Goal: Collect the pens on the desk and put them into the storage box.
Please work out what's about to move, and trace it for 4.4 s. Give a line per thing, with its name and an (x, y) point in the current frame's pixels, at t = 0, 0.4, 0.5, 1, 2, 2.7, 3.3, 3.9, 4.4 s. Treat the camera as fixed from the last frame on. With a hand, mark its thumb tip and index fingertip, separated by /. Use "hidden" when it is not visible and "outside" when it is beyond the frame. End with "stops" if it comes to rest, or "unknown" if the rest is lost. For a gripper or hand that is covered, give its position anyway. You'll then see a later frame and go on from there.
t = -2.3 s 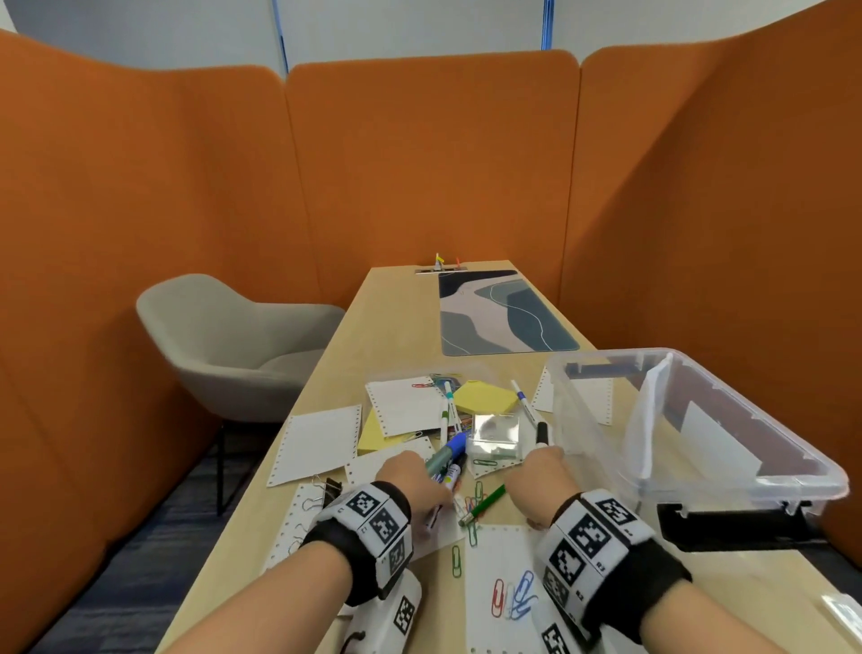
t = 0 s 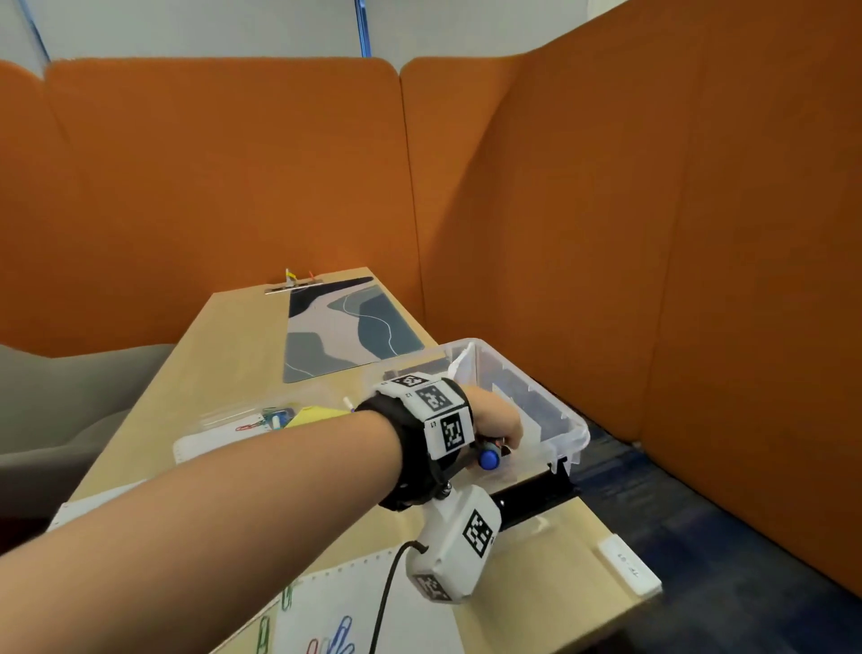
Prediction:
white pen with blue band: hidden hidden hidden hidden (329, 413) (335, 421) (311, 399) (314, 423) (317, 450)
bunch of thin pens: (238, 464) (238, 464) (238, 464) (238, 464) (238, 464) (246, 447) (266, 440) (257, 414) (275, 408)

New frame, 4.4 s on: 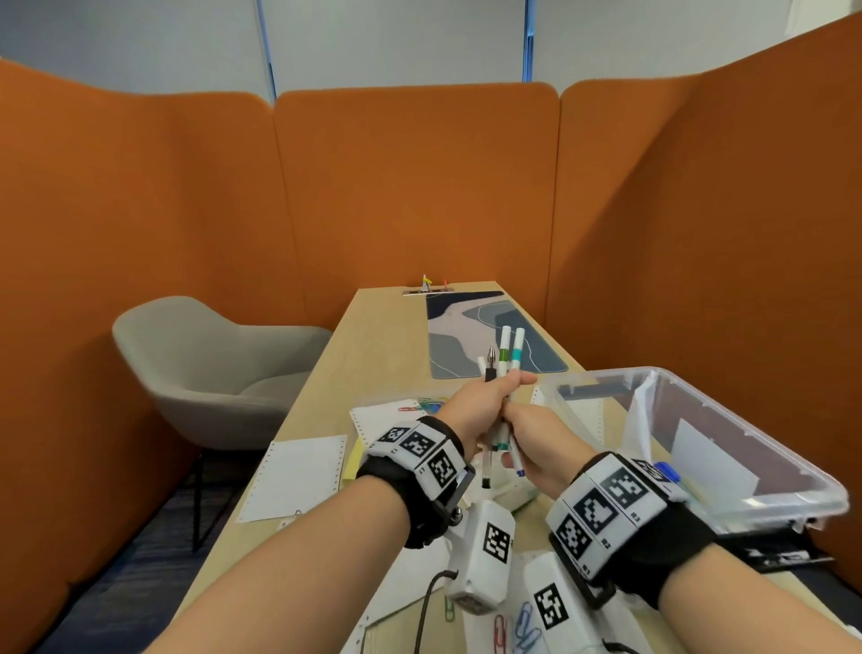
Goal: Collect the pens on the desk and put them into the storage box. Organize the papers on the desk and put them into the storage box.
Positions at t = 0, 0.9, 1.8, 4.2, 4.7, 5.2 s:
white pen with blue band: (515, 445) (567, 415) (560, 414) hidden hidden hidden
bunch of thin pens: (501, 398) (565, 419) (557, 407) hidden (711, 535) (711, 535)
green pen: (486, 536) (491, 535) (535, 391) hidden hidden hidden
left hand: (517, 366)/(539, 372) (505, 524)/(482, 519) (536, 401)/(552, 430) unknown
right hand: (495, 397)/(479, 412) (545, 414)/(539, 409) (539, 405)/(531, 403) unknown

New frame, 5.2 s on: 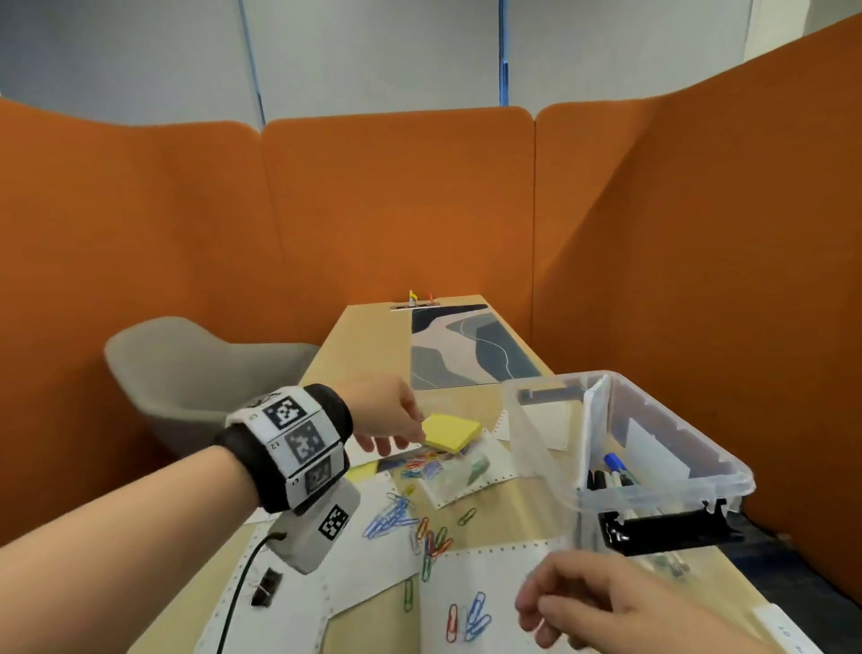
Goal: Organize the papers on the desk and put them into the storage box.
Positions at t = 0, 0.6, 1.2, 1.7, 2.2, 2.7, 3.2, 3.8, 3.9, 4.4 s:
white punched paper sheet: (370, 546) (373, 534) (409, 504) (387, 396) (385, 412) (440, 437) (455, 461) (467, 439) (469, 436) hidden
stack of white punched papers: (478, 597) (470, 597) (470, 579) (460, 451) (459, 449) (444, 443) (457, 467) (468, 442) (470, 439) (436, 435)
white punched paper sheet: (263, 600) (263, 600) (263, 600) (263, 600) (263, 600) (263, 600) (310, 559) (315, 455) (306, 420) hidden

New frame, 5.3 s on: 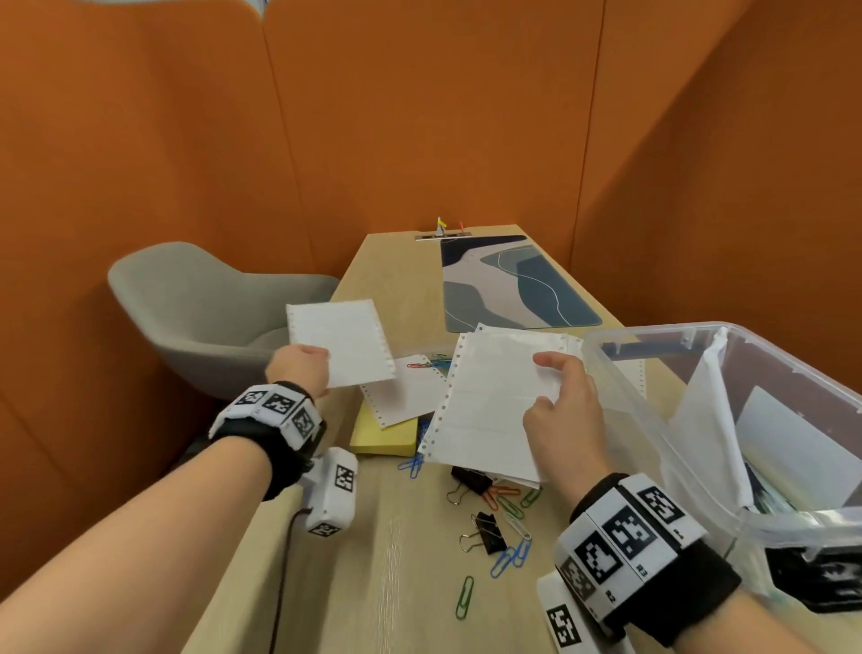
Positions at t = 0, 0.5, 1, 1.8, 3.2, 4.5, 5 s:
stack of white punched papers: (496, 402) (505, 402) (502, 407) (508, 403) (445, 449) (372, 385) (371, 391)
white punched paper sheet: (341, 342) (400, 378) (415, 382) (347, 315) hidden hidden hidden
white punched paper sheet: (407, 391) (407, 391) (423, 391) (375, 390) hidden hidden hidden
left hand: (313, 357)/(322, 357) (397, 404)/(379, 389) (390, 406)/(382, 385) (327, 346)/(339, 331) (444, 465)/(441, 418) (371, 380)/(360, 361) (369, 386)/(359, 367)
right hand: (544, 401)/(536, 353) (553, 400)/(543, 354) (549, 401)/(537, 357) (547, 402)/(580, 337) (500, 472)/(483, 422) (481, 477)/(490, 440) (508, 466)/(481, 408)

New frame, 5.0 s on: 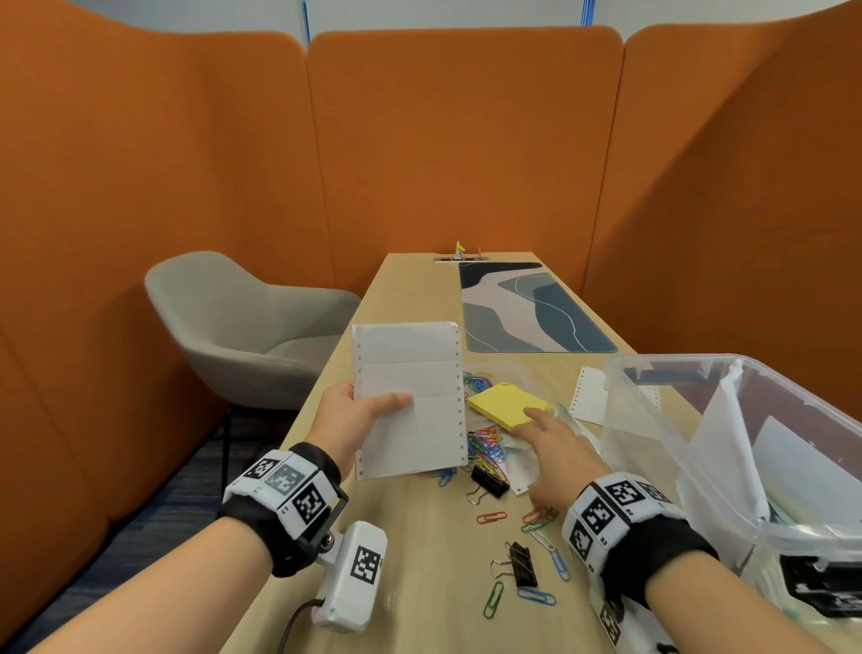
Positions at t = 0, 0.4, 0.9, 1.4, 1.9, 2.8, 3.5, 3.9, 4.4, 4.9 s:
stack of white punched papers: (409, 399) (415, 403) (417, 405) (410, 403) (410, 402) (419, 381) (416, 380) (417, 385) (411, 386) (417, 395)
white punched paper sheet: (606, 398) (606, 398) (606, 398) (606, 398) (606, 398) (606, 398) (579, 384) (559, 388) (548, 375) (537, 362)
left hand: (409, 394)/(398, 376) (412, 396)/(404, 381) (416, 400)/(407, 384) (409, 398)/(400, 382) (405, 391)/(405, 375) (412, 365)/(410, 355) (407, 366)/(407, 354) (407, 370)/(406, 357) (401, 373)/(400, 360) (407, 379)/(406, 371)
right hand: (531, 478)/(506, 423) (528, 487)/(514, 477) (521, 480)/(539, 467) (527, 458)/(518, 452) (520, 435)/(517, 434) (529, 379)/(518, 370) (537, 403)/(542, 416) (556, 412)/(547, 420) unknown

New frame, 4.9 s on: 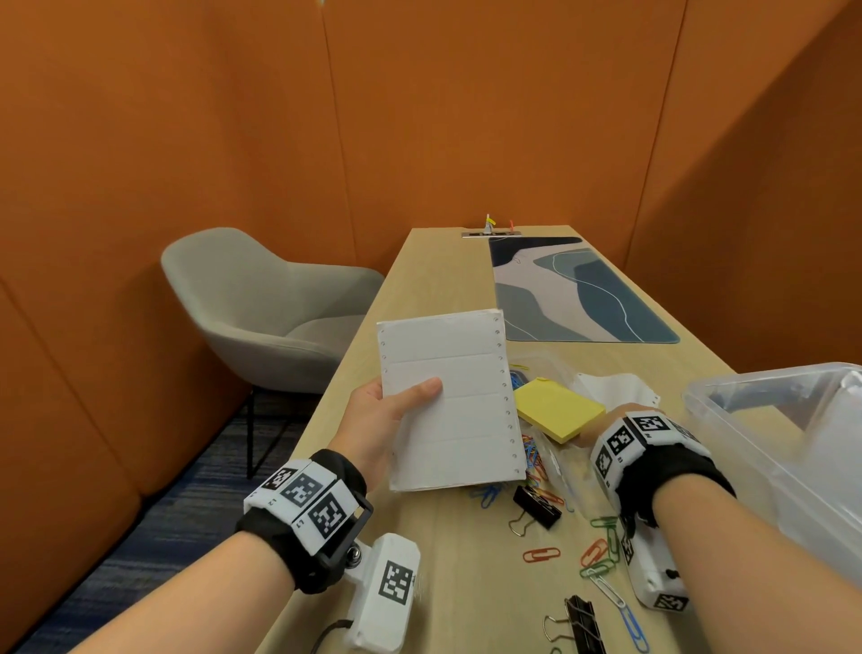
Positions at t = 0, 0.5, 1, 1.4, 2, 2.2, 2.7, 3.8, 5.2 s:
stack of white punched papers: (450, 401) (459, 400) (460, 366) (497, 477) (484, 468) (495, 545) (496, 546) hidden hidden
white punched paper sheet: (595, 360) (581, 344) (567, 345) (669, 472) hidden hidden hidden hidden hidden
left hand: (438, 382)/(436, 369) (445, 382)/(443, 366) (453, 348)/(454, 324) (494, 445)/(493, 406) (467, 426)/(461, 389) (499, 489)/(477, 431) (489, 433)/(476, 406) unknown

